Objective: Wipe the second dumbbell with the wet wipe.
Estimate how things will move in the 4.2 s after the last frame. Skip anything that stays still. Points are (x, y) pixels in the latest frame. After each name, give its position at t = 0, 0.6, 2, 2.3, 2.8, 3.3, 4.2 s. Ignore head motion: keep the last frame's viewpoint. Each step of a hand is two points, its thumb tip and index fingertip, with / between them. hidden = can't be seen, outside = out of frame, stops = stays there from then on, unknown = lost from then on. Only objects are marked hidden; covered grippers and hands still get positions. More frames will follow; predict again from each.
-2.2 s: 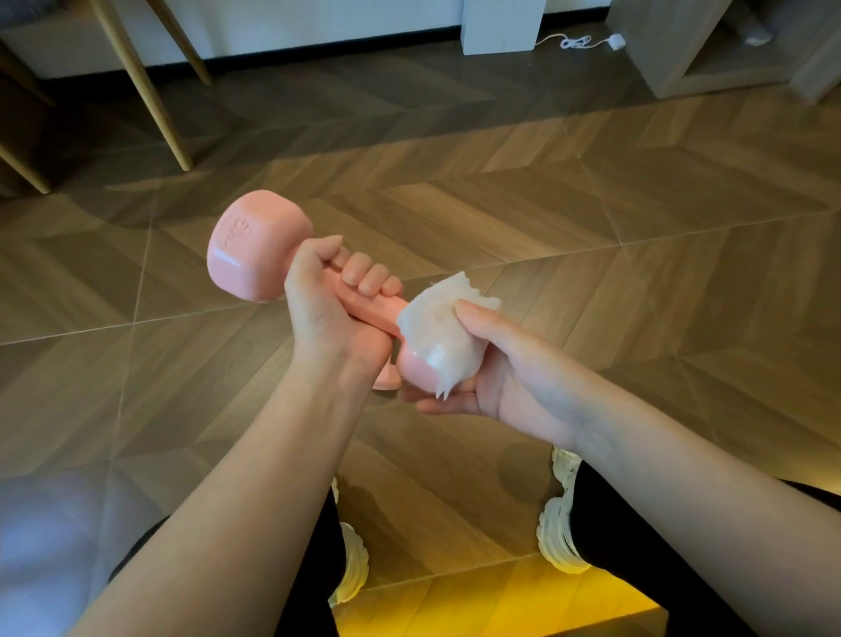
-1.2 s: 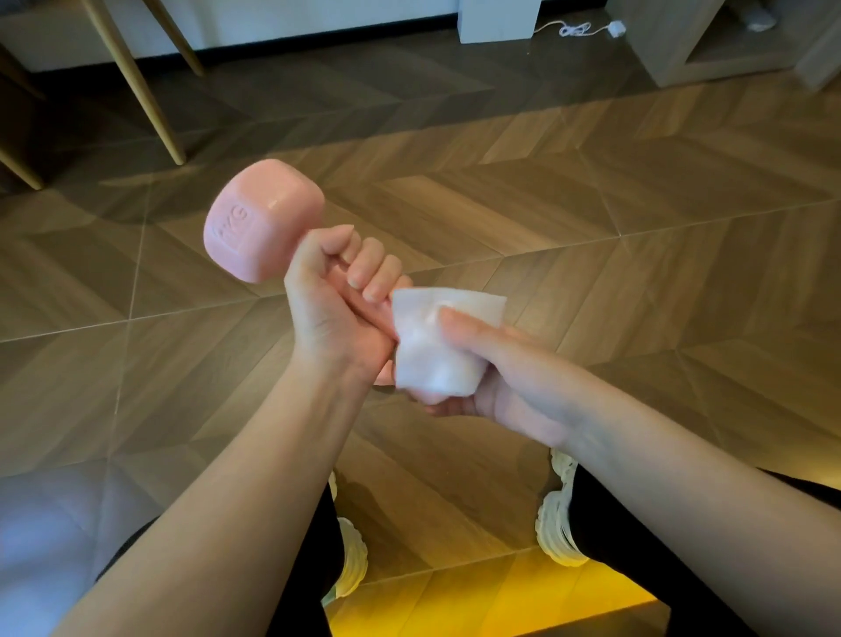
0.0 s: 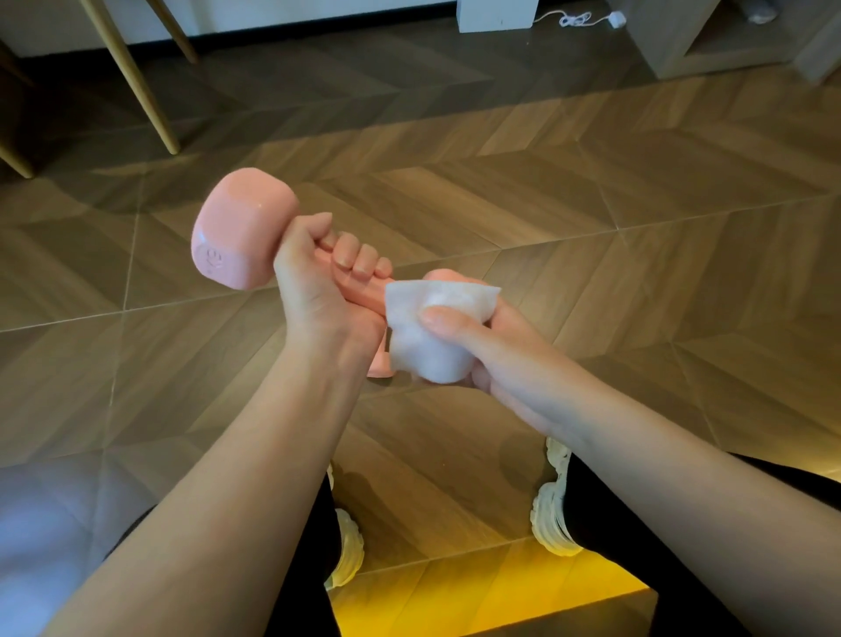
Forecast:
pink dumbbell: (344, 278) (353, 283) (356, 283) (365, 284) (356, 277) (356, 284) (366, 289)
white wet wipe: (435, 328) (460, 330) (452, 334) (454, 322) (451, 331) (449, 335) (462, 341)
left hand: (335, 220)/(322, 253) (339, 221)/(327, 249) (349, 230)/(339, 253) (360, 231)/(348, 257) (349, 226)/(340, 249) (352, 231)/(342, 259) (369, 241)/(356, 262)
right hand: (421, 319)/(417, 319) (441, 299)/(404, 308) (431, 309)/(397, 305) (435, 284)/(414, 292) (438, 308)/(424, 281) (430, 312)/(418, 288) (433, 321)/(434, 267)

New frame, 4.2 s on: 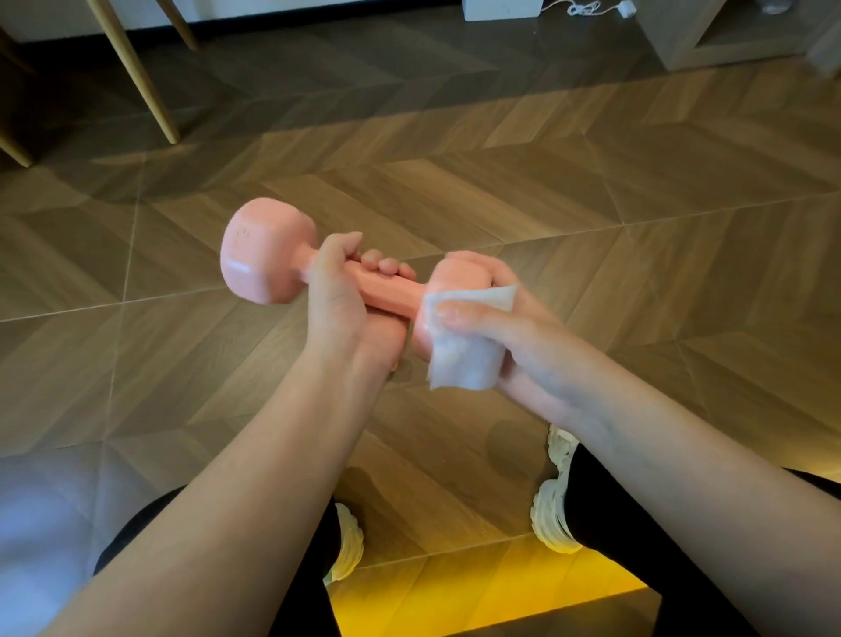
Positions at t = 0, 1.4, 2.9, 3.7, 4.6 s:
pink dumbbell: (368, 284) (373, 282) (365, 284) (365, 276) (377, 268)
white wet wipe: (467, 339) (461, 312) (471, 342) (454, 326) (484, 316)
left hand: (372, 234)/(358, 256) (382, 238)/(372, 261) (368, 231)/(355, 259) (366, 222)/(358, 254) (388, 213)/(375, 243)
right hand: (437, 318)/(438, 261) (454, 265)/(451, 258) (443, 327)/(431, 253) (436, 288)/(429, 270) (465, 266)/(438, 278)

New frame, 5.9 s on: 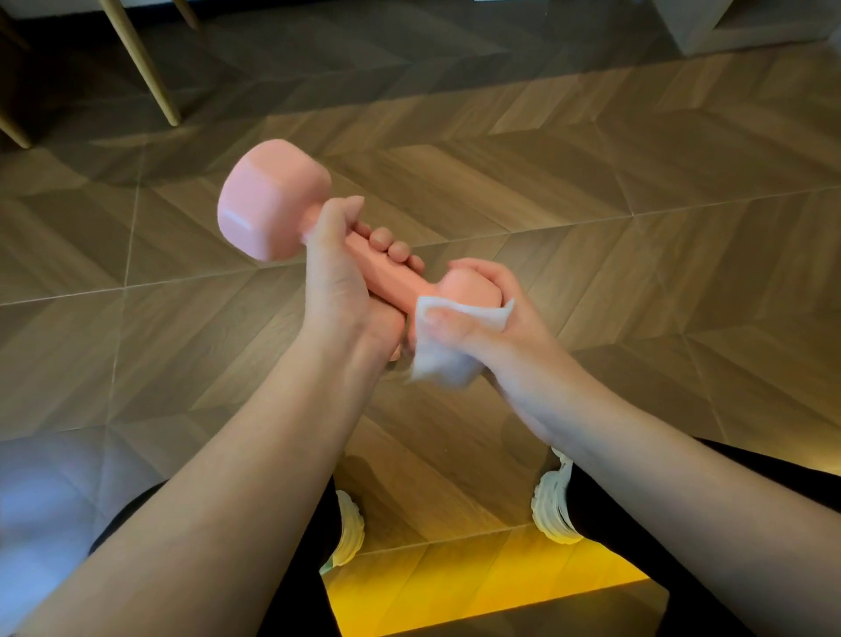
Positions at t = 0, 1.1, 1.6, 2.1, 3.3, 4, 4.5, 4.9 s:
pink dumbbell: (372, 263) (379, 300) (390, 298) (391, 296) (385, 293) (392, 297) (381, 290) (387, 298)
white wet wipe: (455, 339) (437, 358) (448, 360) (449, 353) (444, 352) (454, 363) (440, 366) (453, 369)
left hand: (371, 200)/(362, 233) (403, 250)/(383, 271) (424, 253)/(399, 274) (426, 238)/(403, 256) (415, 231)/(390, 250) (417, 228)/(399, 253) (404, 221)/(387, 246) (424, 233)/(396, 269)
right hand: (428, 319)/(446, 265) (444, 419)/(423, 349) (430, 420)/(429, 374) (422, 416)/(431, 365) (413, 398)/(435, 345) (415, 429)/(435, 361) (421, 409)/(422, 345) (416, 422)/(426, 355)

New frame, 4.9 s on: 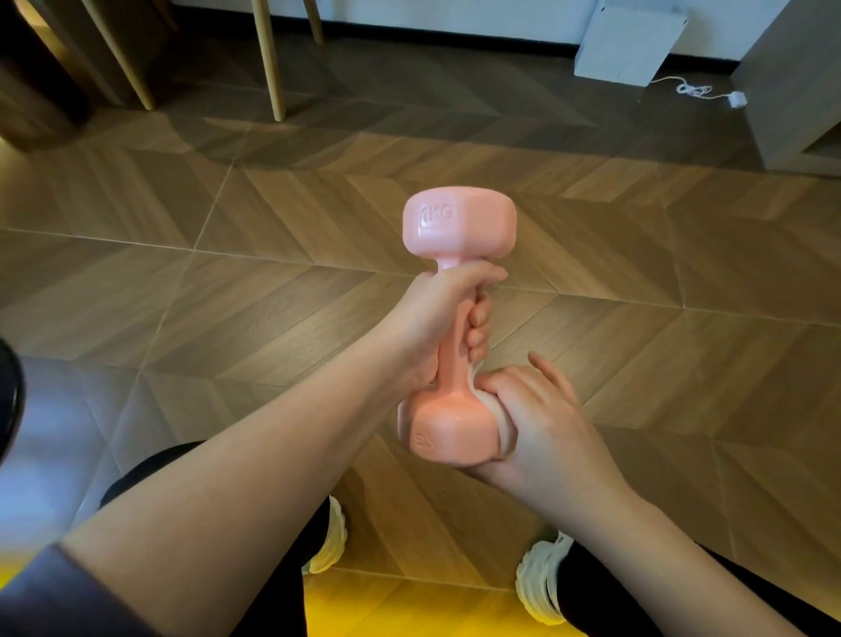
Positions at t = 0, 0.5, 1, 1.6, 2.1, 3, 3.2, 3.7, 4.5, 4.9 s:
pink dumbbell: (455, 330) (474, 315) (462, 314) (464, 309) (458, 324) (474, 316) (473, 314) (471, 326) (470, 327) (455, 325)
white wet wipe: (495, 411) (509, 388) (494, 387) (498, 378) (494, 395) (505, 384) (508, 381) (504, 376) (498, 369) (500, 387)
left hand: (504, 280)/(472, 306) (533, 280)/(503, 281) (513, 277)/(486, 281) (515, 273)/(494, 279) (499, 271)/(481, 292) (526, 272)/(499, 290) (523, 277)/(501, 290) (521, 281)/(496, 295) (516, 289)/(491, 300) (490, 272)/(474, 290)
right hand: (446, 452)/(473, 392) (478, 415)/(501, 374) (452, 418)/(490, 377) (463, 400)/(496, 364) (445, 442)/(460, 390) (445, 446)/(467, 391) (455, 438)/(490, 384) (452, 440)/(488, 401) (481, 439)/(500, 389) (454, 444)/(483, 386)

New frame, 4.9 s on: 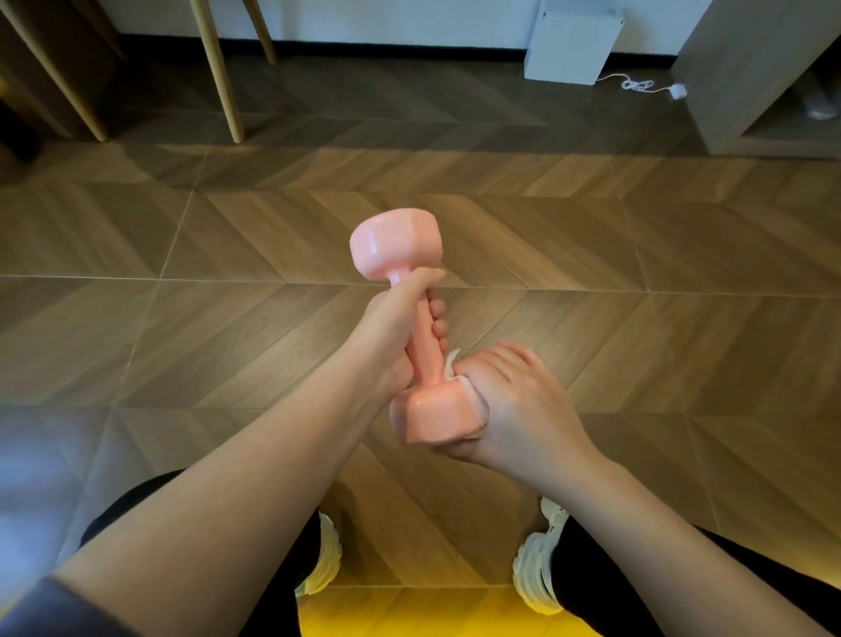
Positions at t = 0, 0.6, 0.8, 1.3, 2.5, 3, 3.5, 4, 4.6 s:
pink dumbbell: (419, 331) (433, 350) (430, 353) (434, 349) (558, 279) (567, 281) (567, 284) (585, 273) (573, 277)
white wet wipe: (468, 386) (465, 392) (460, 411) (470, 361) (587, 262) (599, 275) (605, 268) (623, 262) (608, 268)
left hand: (448, 277)/(433, 296) (456, 301)/(454, 317) (457, 307)/(456, 320) (449, 293)/(454, 311) (502, 313)/(496, 314) (526, 355)/(488, 260) (490, 268)/(516, 332) (507, 321)/(495, 276) (463, 255)/(518, 319)
right hand: (429, 447)/(452, 388) (462, 380)/(451, 388) (439, 400)/(443, 406) (484, 355)/(475, 382) (571, 256)/(574, 240) (614, 247)/(581, 249) (619, 245)/(585, 226) (640, 236)/(611, 226) (631, 244)/(603, 233)

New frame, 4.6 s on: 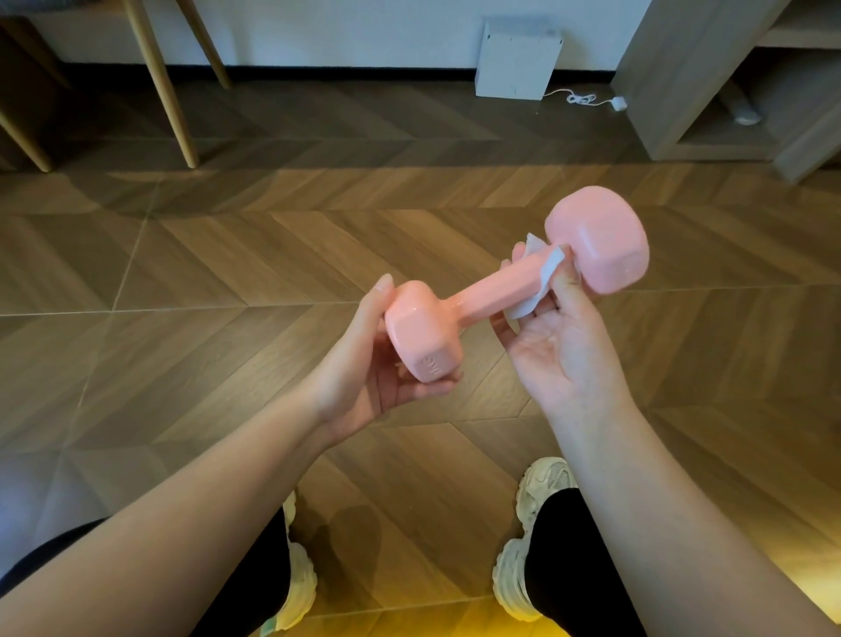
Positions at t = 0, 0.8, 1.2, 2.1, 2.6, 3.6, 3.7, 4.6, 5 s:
pink dumbbell: (507, 286) (509, 265) (515, 255) (514, 270) (507, 274) (487, 262) (486, 270) (492, 265) (497, 280)
white wet wipe: (540, 276) (478, 288) (484, 278) (486, 283) (534, 258) (459, 280) (460, 283) (467, 274) (521, 264)
left hand: (398, 272)/(460, 330) (419, 286)/(443, 301) (450, 325)/(433, 285) (431, 300)/(431, 273) (447, 343)/(423, 258) (401, 306)/(429, 303) (413, 308)/(424, 302) (422, 294)/(458, 316) (456, 354)/(419, 271)
right hand: (553, 253)/(536, 243) (455, 291)/(446, 280) (467, 276)/(451, 272) (472, 279)/(470, 267) (561, 240)/(541, 230) (445, 287)/(437, 278) (449, 291)/(442, 285) (468, 277)/(460, 271) (518, 257)/(496, 254)

